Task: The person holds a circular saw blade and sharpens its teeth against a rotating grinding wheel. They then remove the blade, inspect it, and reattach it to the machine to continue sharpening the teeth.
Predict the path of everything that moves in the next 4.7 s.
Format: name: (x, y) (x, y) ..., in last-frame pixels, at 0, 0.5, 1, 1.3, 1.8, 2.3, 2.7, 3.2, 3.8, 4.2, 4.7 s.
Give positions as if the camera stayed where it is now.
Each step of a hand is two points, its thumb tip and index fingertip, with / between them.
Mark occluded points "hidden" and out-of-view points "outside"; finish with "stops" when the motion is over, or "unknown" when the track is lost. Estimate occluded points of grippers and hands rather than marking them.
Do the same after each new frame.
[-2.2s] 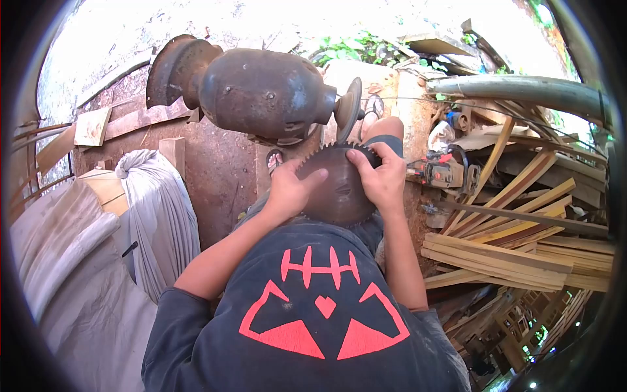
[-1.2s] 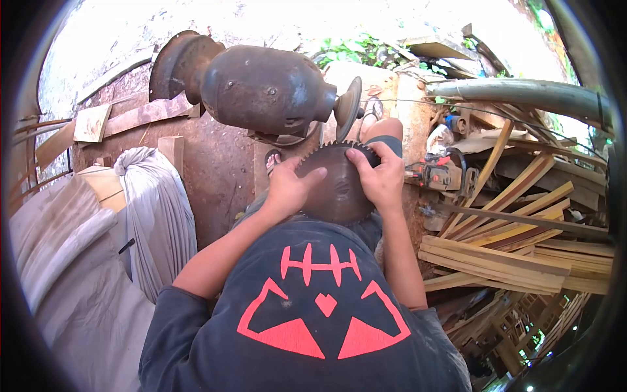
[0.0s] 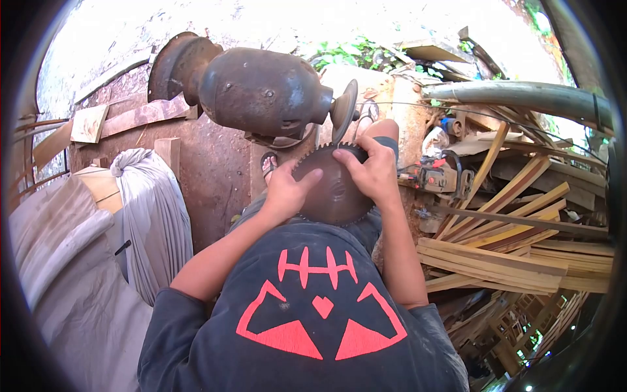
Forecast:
right hand: (337, 153)/(355, 152) (338, 151)/(354, 149) (338, 153)/(354, 150) (339, 151)/(355, 149) (339, 155)/(355, 151) (343, 166)/(359, 161) (342, 156)/(356, 151) stops

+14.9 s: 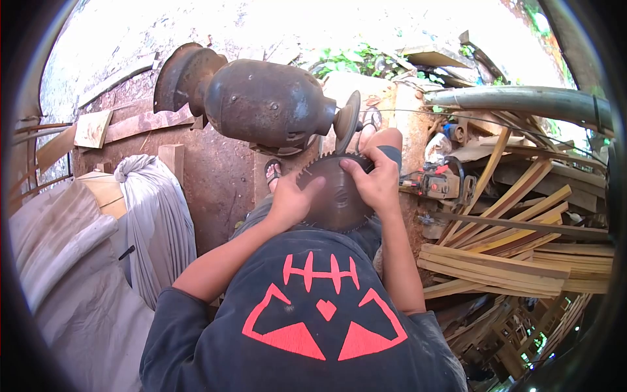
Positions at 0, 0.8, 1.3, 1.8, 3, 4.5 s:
right hand: (346, 161)/(360, 157) (346, 161)/(362, 155) (347, 162)/(362, 158) (346, 166)/(361, 166) (334, 170)/(350, 162) (343, 160)/(356, 161)

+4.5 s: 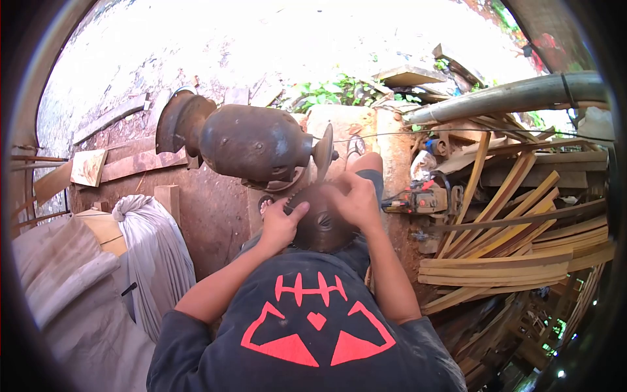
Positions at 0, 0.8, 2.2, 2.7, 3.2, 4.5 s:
circular saw blade: (322, 218) (321, 216) (324, 218) (318, 233) (314, 247) (313, 269)
left hand: (305, 205)/(300, 205) (309, 204)/(302, 205) (305, 204)/(301, 204) (299, 217)/(298, 216) (295, 231)/(296, 231) (297, 248)/(301, 239)
right hand: (326, 187)/(338, 187) (326, 186)/(338, 186) (326, 188)/(338, 185) (318, 206)/(333, 200) (317, 222)/(334, 217) (330, 262)/(334, 258)

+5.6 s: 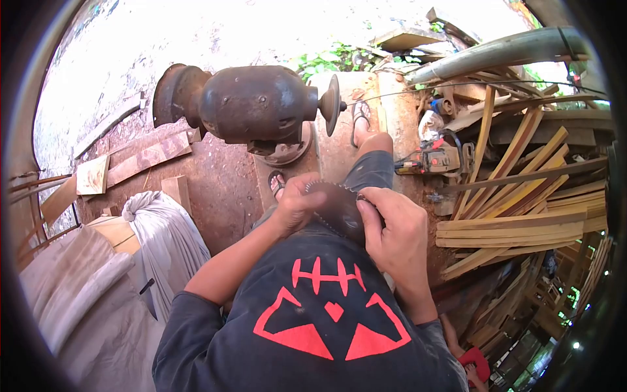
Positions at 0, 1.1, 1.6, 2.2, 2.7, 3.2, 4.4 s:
circular saw blade: (339, 213) (336, 180) (336, 174) (336, 174) (333, 178) (332, 178) (337, 176)
left hand: (326, 193)/(316, 192) (317, 166)/(318, 167) (318, 160)/(316, 163) (320, 161)/(314, 164) (314, 165)/(313, 168) (312, 166)/(312, 173) (317, 163)/(311, 169)
right hand: (365, 204)/(367, 197) (348, 145)/(351, 147) (348, 138)/(351, 140) (348, 139)/(352, 140) (345, 145)/(354, 148) (340, 144)/(349, 146) (343, 141)/(352, 141)

